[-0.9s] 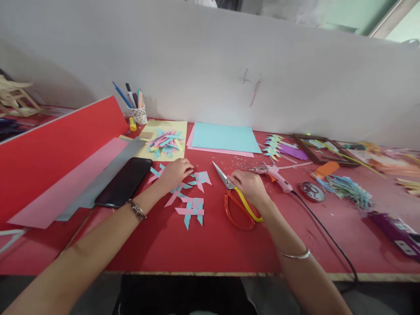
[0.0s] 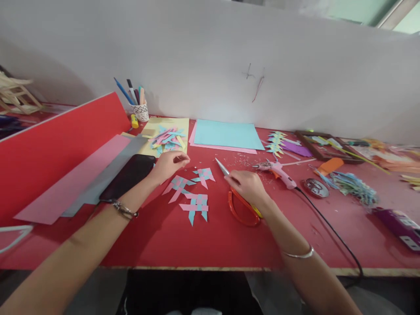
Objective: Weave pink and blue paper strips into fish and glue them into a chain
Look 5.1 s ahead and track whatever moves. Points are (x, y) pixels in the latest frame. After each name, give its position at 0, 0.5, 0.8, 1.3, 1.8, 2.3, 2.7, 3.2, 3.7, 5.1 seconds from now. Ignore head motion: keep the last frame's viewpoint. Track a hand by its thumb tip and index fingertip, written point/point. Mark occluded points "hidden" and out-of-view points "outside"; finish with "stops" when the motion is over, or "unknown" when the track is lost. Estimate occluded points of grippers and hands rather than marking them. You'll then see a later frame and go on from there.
pink and blue woven paper fish: (179, 186) (179, 186) (178, 184) (179, 173) (200, 200) (214, 206) (225, 191) (210, 207) stops
pink and blue woven paper fish: (198, 204) (198, 204) (198, 204) (198, 204) (198, 204) (198, 204) (198, 206) (184, 185) stops
pink hot glue gun: (277, 169) (277, 169) (277, 169) (277, 169) (277, 169) (277, 169) (277, 169) (277, 169) (277, 169) (237, 173)
left hand: (188, 161)/(188, 163) (177, 161)/(177, 159) (169, 155)/(169, 152) (162, 151)/(163, 149) (177, 161)/(177, 161) (197, 194)/(197, 196) (200, 205)/(201, 208) (193, 182)/(191, 182) (194, 184)/(195, 184) (173, 157)/(174, 158)
right hand: (226, 177)/(229, 184) (207, 175)/(205, 175) (180, 181)/(184, 172) (182, 172)/(176, 162) (202, 192)/(200, 189) (219, 198)/(213, 190) (227, 185)/(226, 174) (213, 200)/(209, 191) (246, 174)/(242, 175) (233, 189)/(239, 175)

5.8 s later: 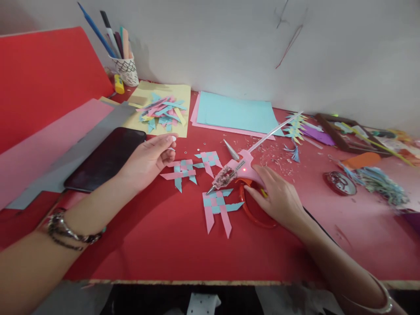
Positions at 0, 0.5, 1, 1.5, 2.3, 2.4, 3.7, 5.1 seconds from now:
pink hot glue gun: (241, 166) (241, 166) (245, 165) (246, 163) (249, 161) (250, 161) (257, 157) (289, 153)
left hand: (176, 136)/(174, 140) (175, 138)/(176, 140) (175, 139)/(176, 140) (174, 139)/(176, 140) (175, 137)/(175, 141) (175, 137)/(175, 141) (183, 143)/(179, 141) (196, 164)/(194, 166)
right hand: (246, 185)/(248, 172) (246, 185)/(249, 172) (247, 184)/(251, 169) (247, 183)/(253, 166) (249, 180)/(256, 165) (250, 180)/(256, 165) (256, 176)/(263, 162) (280, 168)/(271, 168)

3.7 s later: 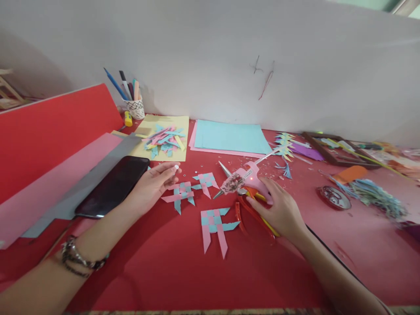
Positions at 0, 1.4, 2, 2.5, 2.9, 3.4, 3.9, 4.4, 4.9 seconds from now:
pink hot glue gun: (248, 177) (276, 172) stops
tiny craft eye bead: (177, 166) hidden hidden hidden hidden hidden hidden (207, 212) (207, 212)
left hand: (182, 169)/(178, 167) (193, 187)/(191, 188) (205, 214)/(202, 215) (205, 213)/(204, 212) (202, 210)/(199, 215) (202, 209)/(200, 216) (198, 213)/(199, 216) (194, 201)/(203, 196) (190, 204)/(192, 186)
right hand: (248, 194)/(254, 181) (268, 187)/(260, 186) (231, 233)/(216, 225) (230, 233)/(215, 226) (231, 232)/(216, 225) (230, 234)/(215, 224) (230, 233)/(215, 225) (227, 239)/(216, 216) (227, 227)/(221, 217)

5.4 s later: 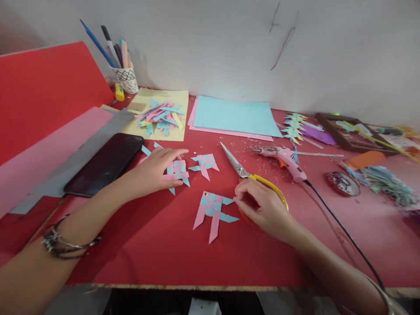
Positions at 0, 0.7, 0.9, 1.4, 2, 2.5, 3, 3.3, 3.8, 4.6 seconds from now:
pink and blue woven paper fish: (176, 171) (178, 171) (176, 186) stops
pink hot glue gun: (284, 155) (284, 155) (284, 155) (284, 155) (284, 155) (286, 155) (285, 155) (285, 155) (286, 144) (222, 156)
tiny craft eye bead: hidden hidden hidden hidden hidden hidden hidden (174, 151) (168, 156) (174, 162)
left hand: (185, 181)/(186, 154) (183, 171)/(186, 160) (184, 173)/(184, 175) (183, 159)/(183, 158) (184, 156)/(180, 162) (187, 157)/(182, 164) (185, 162)/(180, 168) (176, 154)/(173, 159) (170, 157)/(168, 161) (174, 163)/(173, 167)
right hand: (238, 197)/(239, 203) (232, 203)/(241, 209) (235, 198)/(247, 207) (271, 172)/(279, 191) (290, 160)/(290, 173) (284, 166)/(289, 162) (287, 168)/(286, 172) (287, 168)/(286, 170) (281, 160)/(281, 156) (221, 173)/(227, 157)

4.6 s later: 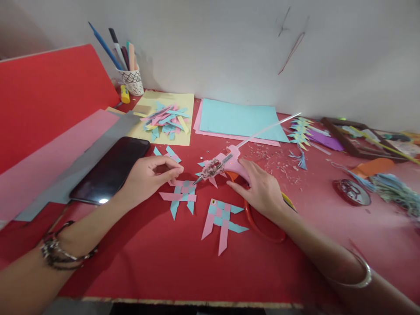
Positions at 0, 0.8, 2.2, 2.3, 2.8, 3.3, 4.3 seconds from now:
pink hot glue gun: (230, 162) (228, 160) (232, 158) (236, 157) (248, 151) stops
tiny craft eye bead: (182, 169) (183, 170) (188, 179) (188, 179) (192, 182) stops
left hand: (182, 170)/(181, 173) (182, 171)/(182, 175) (189, 179)/(186, 185) (189, 179)/(186, 184) (193, 183)/(189, 185) (193, 183)/(191, 185) (190, 183)/(190, 189)
right hand: (229, 180)/(235, 163) (231, 179)/(235, 164) (233, 177)/(237, 164) (234, 177)/(239, 163) (244, 171)/(252, 155) stops

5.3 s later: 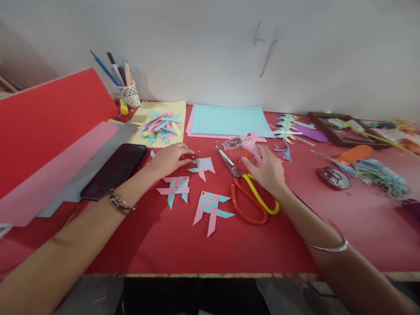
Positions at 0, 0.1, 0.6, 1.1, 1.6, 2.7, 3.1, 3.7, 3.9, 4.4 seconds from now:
small pink and blue woven paper fish: (204, 165) (204, 165) (204, 165) (204, 165) (204, 165) (204, 167) (201, 169) (197, 179) stops
pink hot glue gun: (249, 144) (251, 144) (249, 145) (246, 146) (246, 146) (246, 145) (242, 146) (244, 146) (242, 146) (228, 153)
left hand: (191, 160)/(194, 157) (194, 158)/(194, 158) (186, 159)/(184, 162) (183, 163)/(184, 162) (185, 159)/(186, 161) (191, 171)/(192, 175) (190, 167)/(189, 172) (191, 177)/(189, 182) (183, 159)/(181, 163) (176, 152)/(180, 152)
right hand: (243, 157)/(250, 148) (244, 157)/(252, 149) (242, 158)/(249, 154) (241, 159)/(248, 152) (240, 160)/(247, 153) (240, 159)/(248, 157) (238, 161)/(245, 155) (240, 160)/(246, 155) (238, 162)/(244, 156) (227, 170)/(233, 159)

